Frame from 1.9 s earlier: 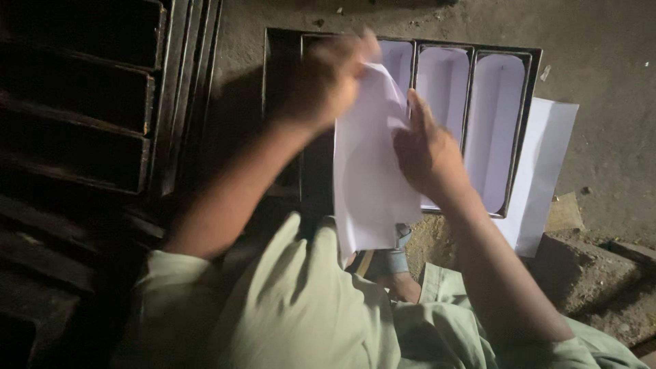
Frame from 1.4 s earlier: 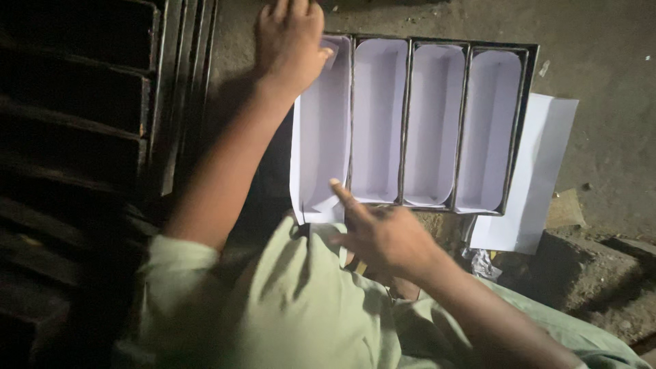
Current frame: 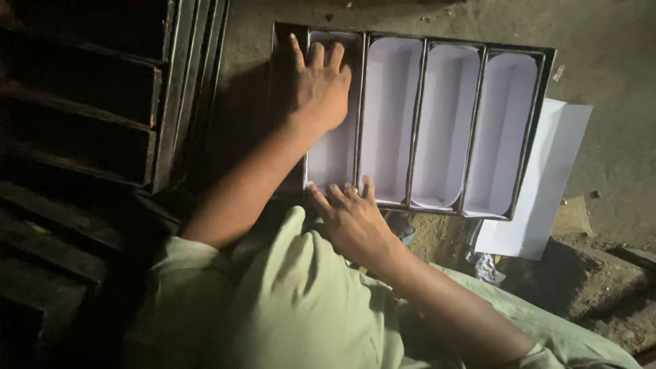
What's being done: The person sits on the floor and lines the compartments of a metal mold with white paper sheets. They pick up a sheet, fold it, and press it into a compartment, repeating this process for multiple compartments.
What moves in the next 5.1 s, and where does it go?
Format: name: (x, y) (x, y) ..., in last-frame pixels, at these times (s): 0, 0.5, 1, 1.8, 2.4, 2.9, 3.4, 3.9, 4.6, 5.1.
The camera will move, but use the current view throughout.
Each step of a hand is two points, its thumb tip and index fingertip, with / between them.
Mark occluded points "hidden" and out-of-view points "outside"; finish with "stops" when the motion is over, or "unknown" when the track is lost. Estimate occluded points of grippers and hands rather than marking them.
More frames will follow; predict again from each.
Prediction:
black metal compartment mold: (77, 62) (72, 68) (276, 5) (396, 104) (421, 103) (411, 108) stops
white paper sheet: (548, 179) (548, 179) (548, 179) (548, 179) (519, 164) (527, 147) (480, 182) (457, 217) (481, 145) (484, 120)
left hand: (337, 91)/(337, 83) (189, 61)/(158, 41) (278, 121)/(268, 115) (359, 194)/(359, 189) (427, 207)/(437, 169) (529, 124)/(529, 93) (502, 88)/(505, 90) (531, 142)/(523, 144) (451, 97)/(498, 77) (439, 216)/(418, 197)
right hand: (321, 222)/(315, 184) (370, 289)/(369, 274) (370, 315)/(347, 290) outside (491, 208)/(492, 214) (460, 213)/(462, 202) (543, 141)/(537, 130) (519, 167)/(534, 134) (523, 218)/(523, 178) (444, 236)/(455, 209)

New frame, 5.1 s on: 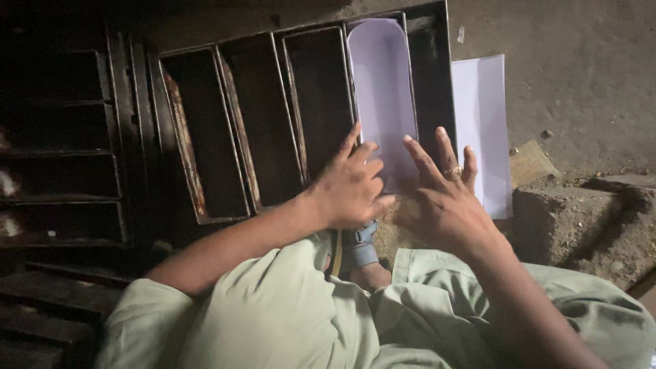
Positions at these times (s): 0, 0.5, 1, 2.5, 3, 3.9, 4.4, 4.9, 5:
white paper sheet: (381, 103) (385, 125) (383, 107) stops
white paper sheet: (482, 133) (482, 133) (482, 133) (385, 193) (377, 207) (333, 136) (328, 121) (338, 133) (340, 134)
left hand: (387, 201)/(366, 189) (385, 95)/(377, 64) (375, 217)/(362, 197) (357, 106)/(363, 101) (356, 107)/(379, 86) (329, 48)/(320, 26) (332, 182)/(328, 184) (352, 92)/(342, 58) (340, 93)/(335, 76)
right hand: (396, 219)/(400, 190) (375, 224)/(374, 189) (534, 303)/(525, 287) (414, 153)/(449, 112) (406, 111)/(393, 97) (377, 238)/(373, 178) (364, 211)/(359, 197) (351, 232)/(339, 198) (351, 232)/(338, 196)

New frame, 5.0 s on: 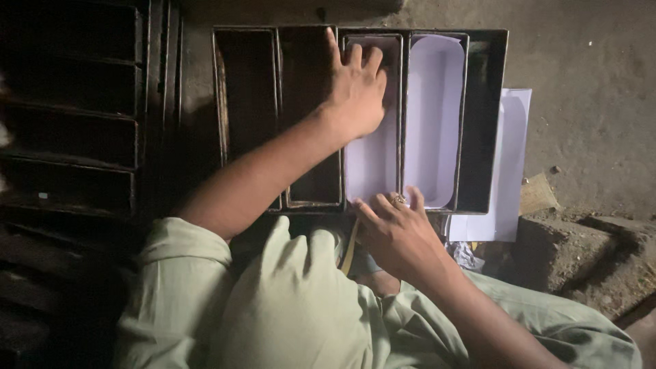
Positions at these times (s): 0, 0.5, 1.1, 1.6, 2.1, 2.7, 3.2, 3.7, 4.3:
white paper sheet: (371, 138) (364, 117) (364, 117) (367, 135) (376, 71) stops
white paper sheet: (506, 169) (506, 169) (492, 154) (501, 165) (434, 139) (375, 182) (358, 157) (344, 139) (326, 114)
left hand: (371, 98)/(368, 80) (348, 194)/(352, 157) (358, 171)/(351, 145) (380, 96)/(366, 89) (401, 121)/(402, 98) (372, 99)/(376, 95) (346, 44)/(360, 25) unknown
right hand: (366, 237)/(358, 199) outside (463, 202)/(464, 197) (490, 190)/(491, 192) (371, 222)/(373, 215) (415, 116)/(405, 105) (388, 170)/(397, 130) (362, 228)/(366, 172) (340, 229)/(338, 202)

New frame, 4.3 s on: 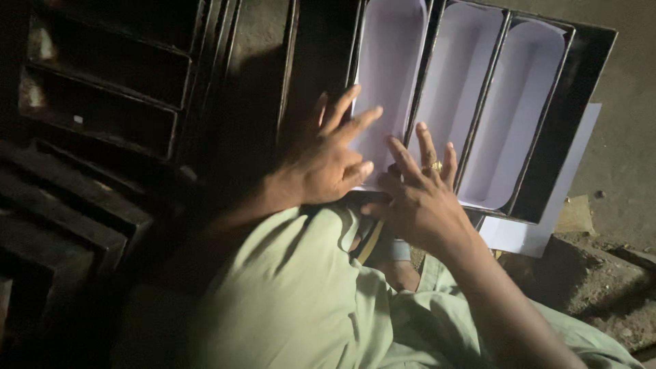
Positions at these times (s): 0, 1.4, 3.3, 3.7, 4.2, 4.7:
white paper sheet: (559, 190) (546, 168) (390, 148) (359, 129) (318, 104) (329, 75)
left hand: (371, 170)/(345, 172) (323, 109)/(326, 60) (409, 58)/(421, 44) unknown
right hand: (374, 210)/(377, 181) (516, 197)/(528, 183) (432, 109)/(453, 54) (348, 205)/(360, 141) (362, 199)/(328, 172) (320, 204)/(333, 171)

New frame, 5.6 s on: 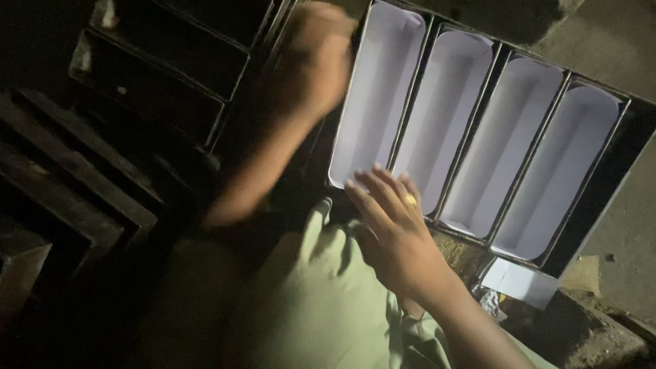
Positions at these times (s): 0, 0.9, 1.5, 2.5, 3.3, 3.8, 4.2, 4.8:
black metal compartment mold: (164, 56) outside (499, 151) (441, 120) (434, 135) stops
white paper sheet: (523, 283) (523, 283) (523, 283) (523, 283) (608, 216) (535, 208) (491, 232) (527, 193)
left hand: (334, 43)/(343, 30) (305, 82)/(286, 48) (394, 203)/(389, 201) (296, 87)/(286, 30) (586, 177)/(579, 163) (600, 160)/(601, 155) (612, 221)/(617, 222) (557, 62)/(568, 60)
right hand: (356, 231)/(353, 187) outside/(339, 323) outside (492, 246)/(496, 237) (491, 247)/(504, 233) (604, 226)/(597, 208) (570, 231)/(593, 202) (501, 299)/(522, 252)

